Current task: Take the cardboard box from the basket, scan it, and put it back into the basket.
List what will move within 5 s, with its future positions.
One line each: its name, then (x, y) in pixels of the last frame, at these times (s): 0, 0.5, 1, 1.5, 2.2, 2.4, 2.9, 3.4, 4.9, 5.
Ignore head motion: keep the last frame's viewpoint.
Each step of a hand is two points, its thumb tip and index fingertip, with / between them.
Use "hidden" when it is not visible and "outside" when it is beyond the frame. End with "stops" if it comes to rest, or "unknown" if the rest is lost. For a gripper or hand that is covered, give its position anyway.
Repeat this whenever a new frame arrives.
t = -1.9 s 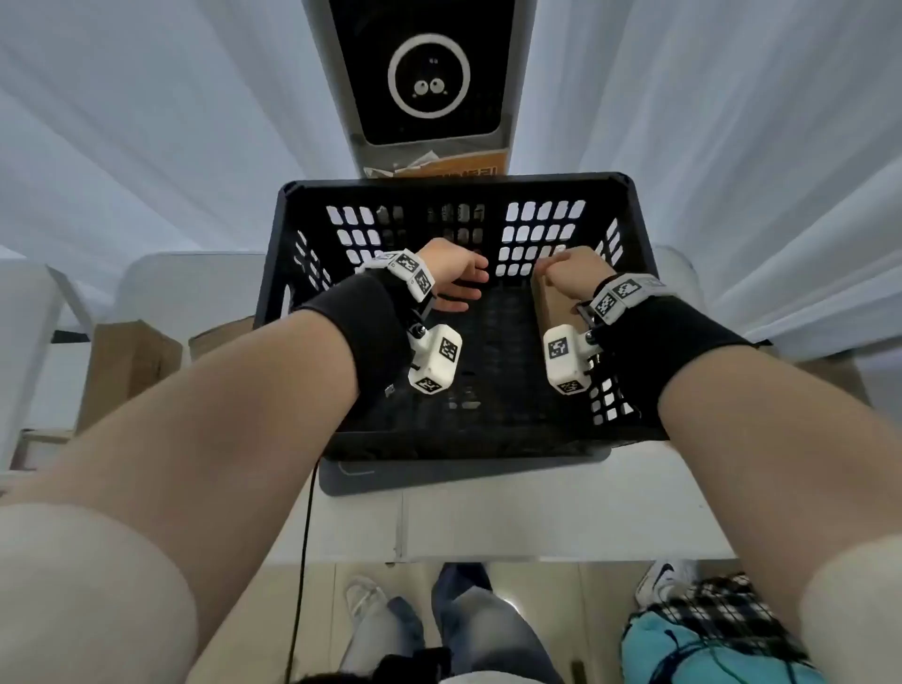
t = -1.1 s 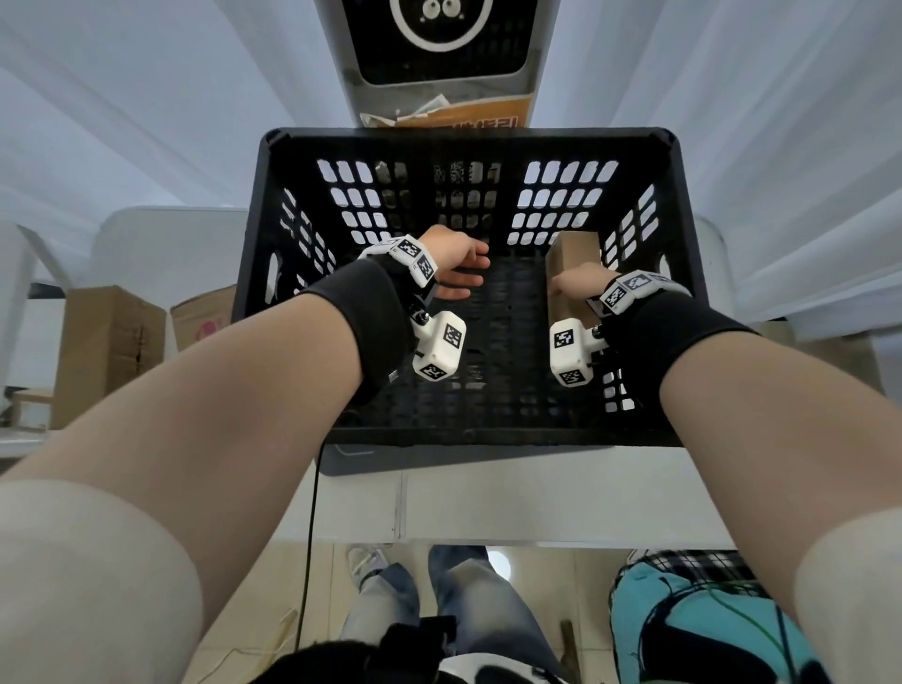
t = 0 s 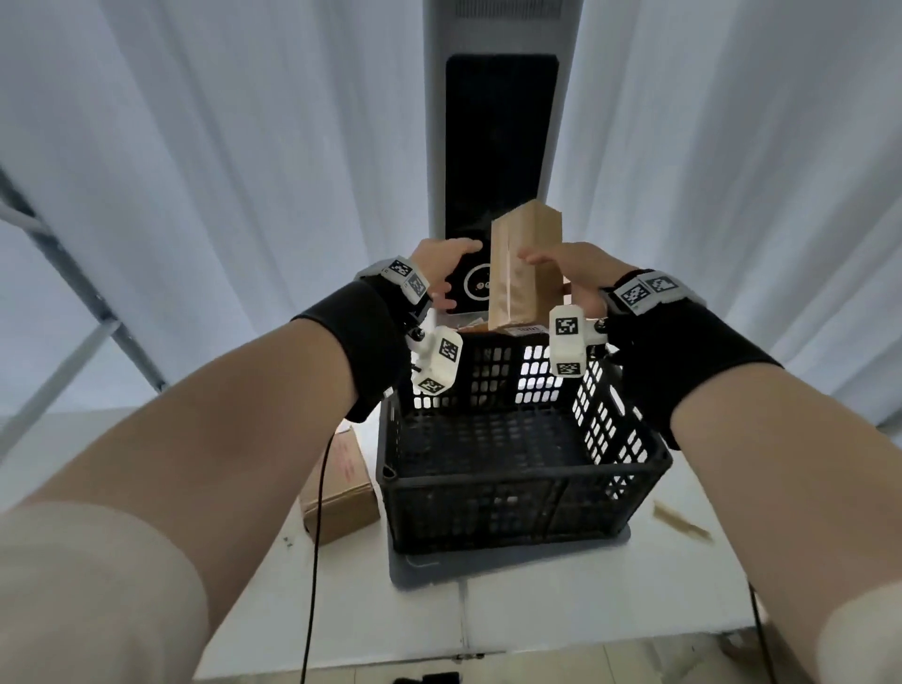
small narrow cardboard box: (524, 265) (513, 132) (533, 118) (525, 132) (542, 124) (548, 118) (540, 132) (529, 147) (533, 306) (535, 317)
left hand: (485, 245)/(471, 258) (492, 76)/(451, 111) (513, 88)/(501, 90) (532, 104)/(480, 85) (532, 93)/(508, 82) (510, 64)/(515, 88) (521, 95)/(502, 92) (490, 119)/(478, 107) (507, 294)/(505, 287) (510, 305)/(510, 299)
right hand: (519, 258)/(526, 261) (585, 86)/(528, 126) (612, 73)/(568, 125) (568, 119)/(552, 126) (545, 115)/(567, 125) (555, 113)/(569, 116) (572, 127)/(561, 115) (576, 138)/(586, 130) (577, 291)/(549, 301) (576, 304)/(550, 313)

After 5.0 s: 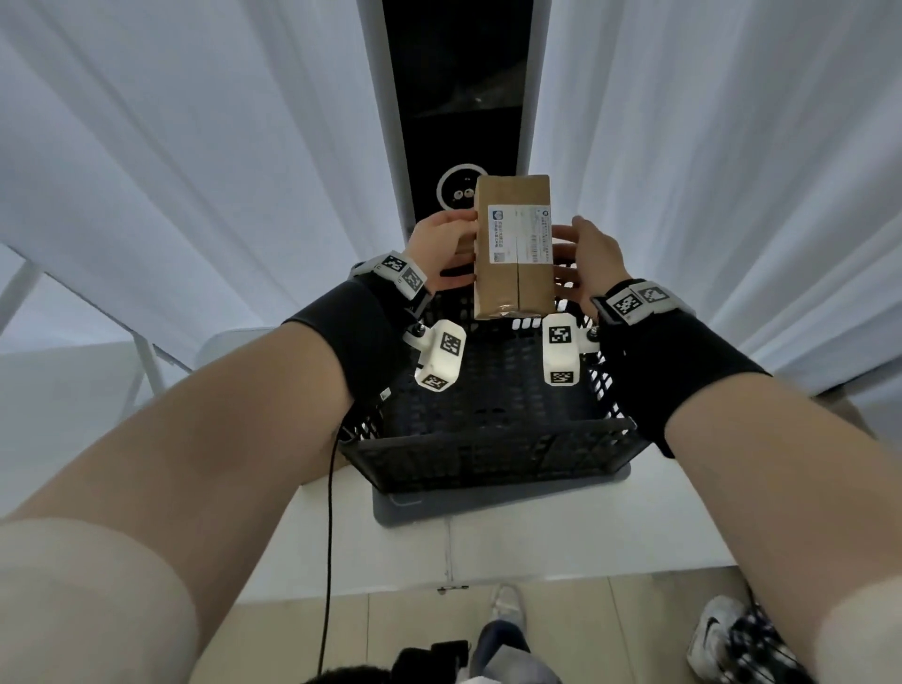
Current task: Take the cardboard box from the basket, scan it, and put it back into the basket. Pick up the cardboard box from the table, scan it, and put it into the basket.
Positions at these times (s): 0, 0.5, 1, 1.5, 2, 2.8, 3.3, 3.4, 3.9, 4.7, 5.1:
small narrow cardboard box: (513, 247) (532, 307) (544, 363) (557, 355) (552, 350) stops
wide cardboard box with pink print: (324, 467) (324, 467) (324, 467) (324, 467) (324, 467) (324, 467) (324, 467) (324, 467) (324, 467) (277, 407) (262, 388)
left hand: (483, 229)/(484, 219) (506, 286)/(510, 281) (533, 322)/(526, 343) (541, 324)/(540, 346) (524, 316)/(523, 336) (430, 271)/(446, 291) (296, 259)/(320, 280) (277, 263)/(300, 285) (252, 329)/(268, 343) (270, 388)/(269, 403) (258, 369)/(267, 387)
right hand: (575, 222)/(540, 235) (566, 283)/(551, 296) (562, 330)/(561, 339) (558, 326)/(562, 336) (548, 323)/(551, 330) (442, 281)/(443, 286) (321, 268)/(312, 269) (301, 273)/(294, 275) (278, 331)/(285, 336) (316, 391)/(319, 390) (297, 381)/(306, 383)

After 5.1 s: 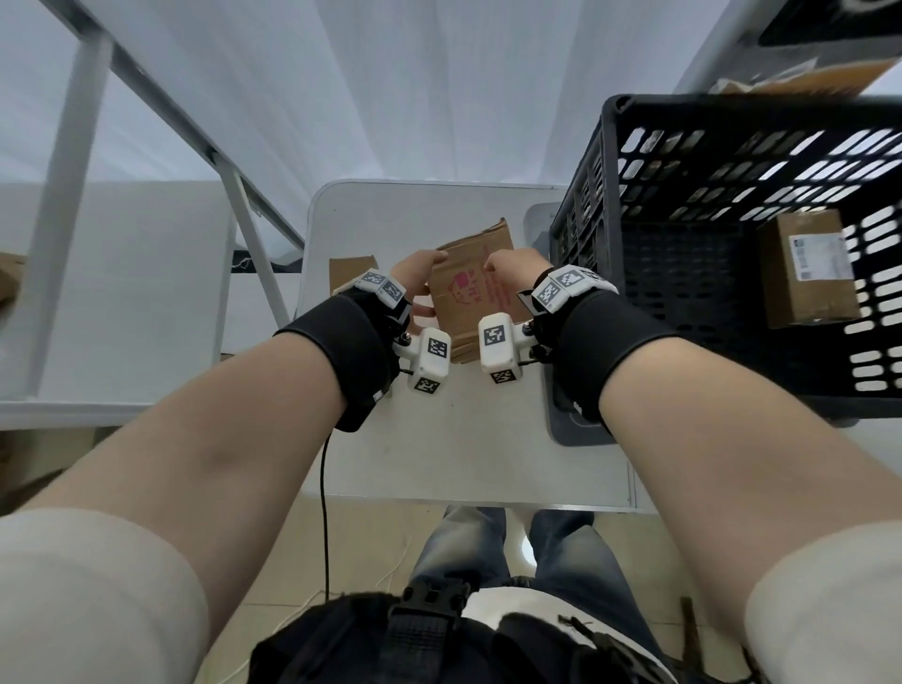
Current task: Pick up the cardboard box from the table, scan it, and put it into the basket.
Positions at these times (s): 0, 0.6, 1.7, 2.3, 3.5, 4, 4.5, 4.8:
wide cardboard box with pink print: (475, 289) (509, 135) hidden hidden hidden hidden hidden hidden
left hand: (453, 256)/(453, 279) (461, 61)/(451, 99) unknown
right hand: (492, 274)/(490, 275) (535, 116)/(551, 113) unknown

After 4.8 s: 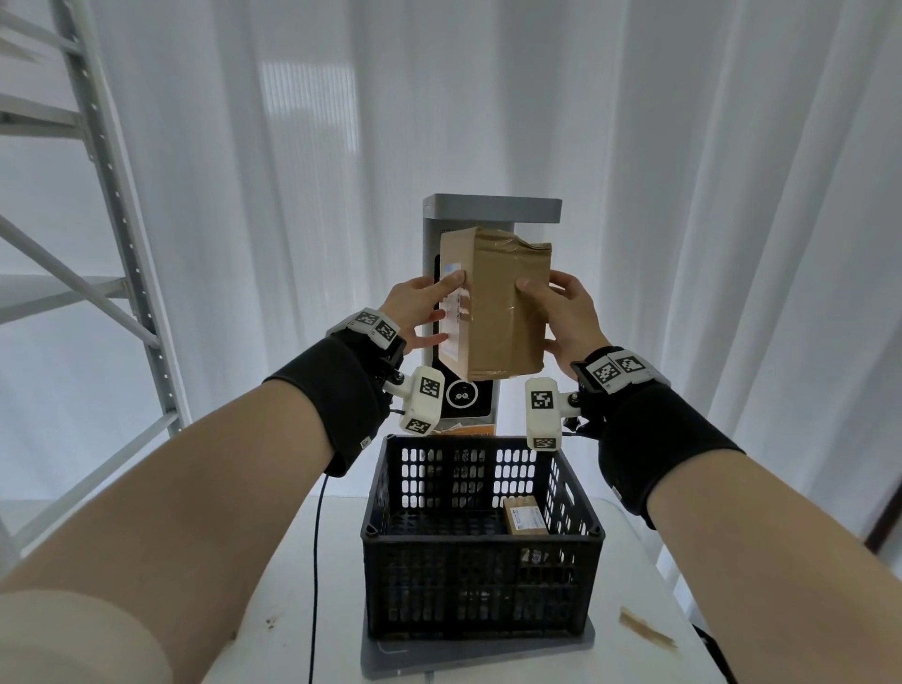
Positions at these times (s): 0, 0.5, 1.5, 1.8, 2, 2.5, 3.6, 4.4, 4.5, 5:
wide cardboard box with pink print: (493, 303) (488, 307) (479, 312) (474, 339) (472, 374) (470, 424) (475, 503) (471, 522) stops
left hand: (469, 269)/(445, 285) (460, 290)/(436, 281) (431, 286)/(438, 289) (422, 312)/(433, 314) (428, 350)/(432, 354) (443, 405)/(444, 412) (456, 474)/(461, 484) (455, 449)/(463, 463) (449, 443)/(458, 457) (381, 427)/(386, 436)
right hand: (520, 281)/(538, 275) (540, 286)/(542, 284) (535, 300)/(524, 300) (526, 336)/(519, 329) (519, 373)/(513, 366) (502, 419)/(493, 424) (502, 495)/(501, 499) (476, 459)/(475, 463) (467, 455)/(463, 457) (395, 431)/(391, 433)

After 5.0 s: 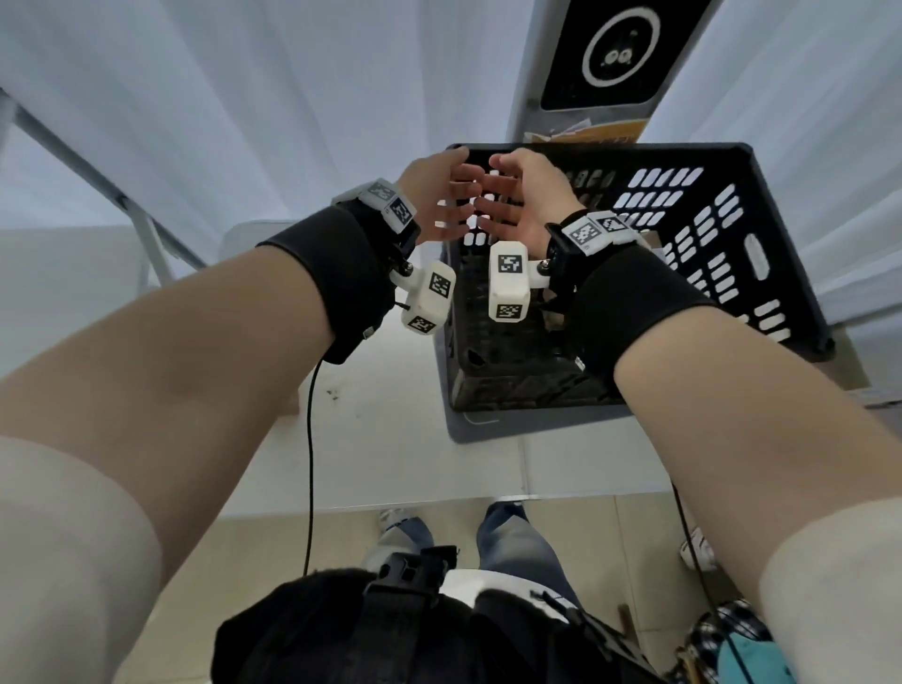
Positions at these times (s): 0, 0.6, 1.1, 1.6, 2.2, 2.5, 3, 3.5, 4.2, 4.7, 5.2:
long cardboard box with red-printed tape: (290, 403) (290, 403) (252, 339) (304, 291) (370, 184) (507, 183) outside hidden hidden hidden hidden
left hand: (472, 157)/(485, 182) (255, 268)/(252, 271) (258, 324)/(262, 334) (293, 282)/(309, 294) (364, 145)/(357, 166) (464, 112)/(419, 146) outside/(821, 146) unknown
right hand: (500, 166)/(488, 167) (326, 257)/(318, 262) (312, 310)/(313, 320) (337, 264)/(332, 279) (414, 147)/(414, 165) (532, 114)/(526, 137) outside unknown

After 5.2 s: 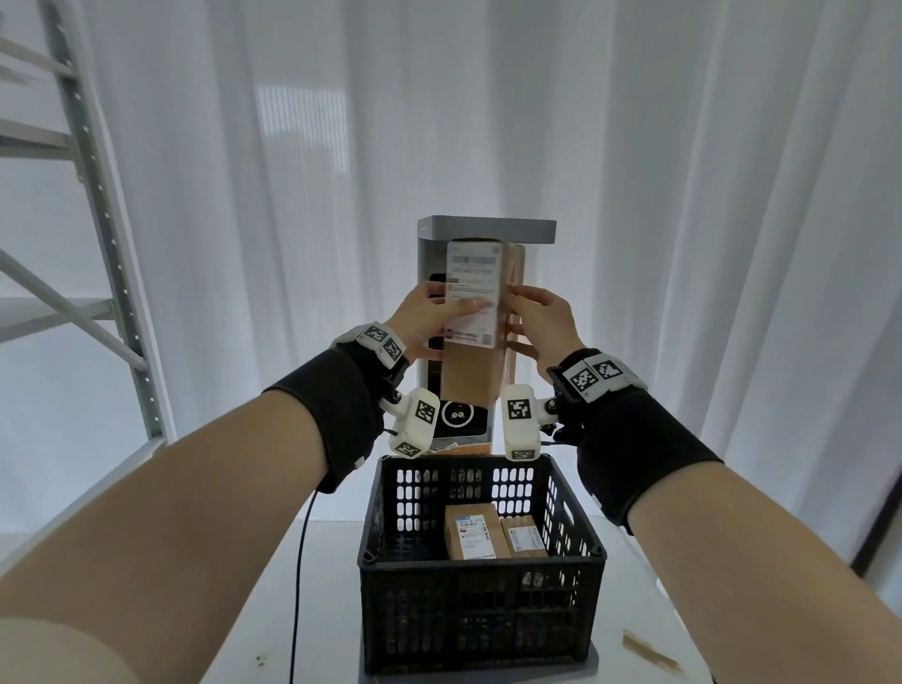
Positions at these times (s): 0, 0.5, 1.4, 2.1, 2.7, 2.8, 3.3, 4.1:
long cardboard box with red-printed tape: (481, 323) (498, 331) (467, 363) (445, 441) (434, 488) (433, 497) (428, 515) (427, 529)
left hand: (484, 306)/(462, 294) (472, 286)/(475, 300) (445, 334)/(446, 331) (423, 415)/(427, 418) (432, 463)/(430, 475) (431, 473)/(428, 485) (425, 490)/(424, 503) (425, 500)/(423, 515)
right hand: (504, 300)/(506, 291) (530, 314)/(515, 305) (494, 344)/(486, 343) (468, 421)/(460, 427) (459, 465)/(453, 478) (456, 471)/(449, 486) (444, 495)/(436, 499) (436, 500)/(431, 514)

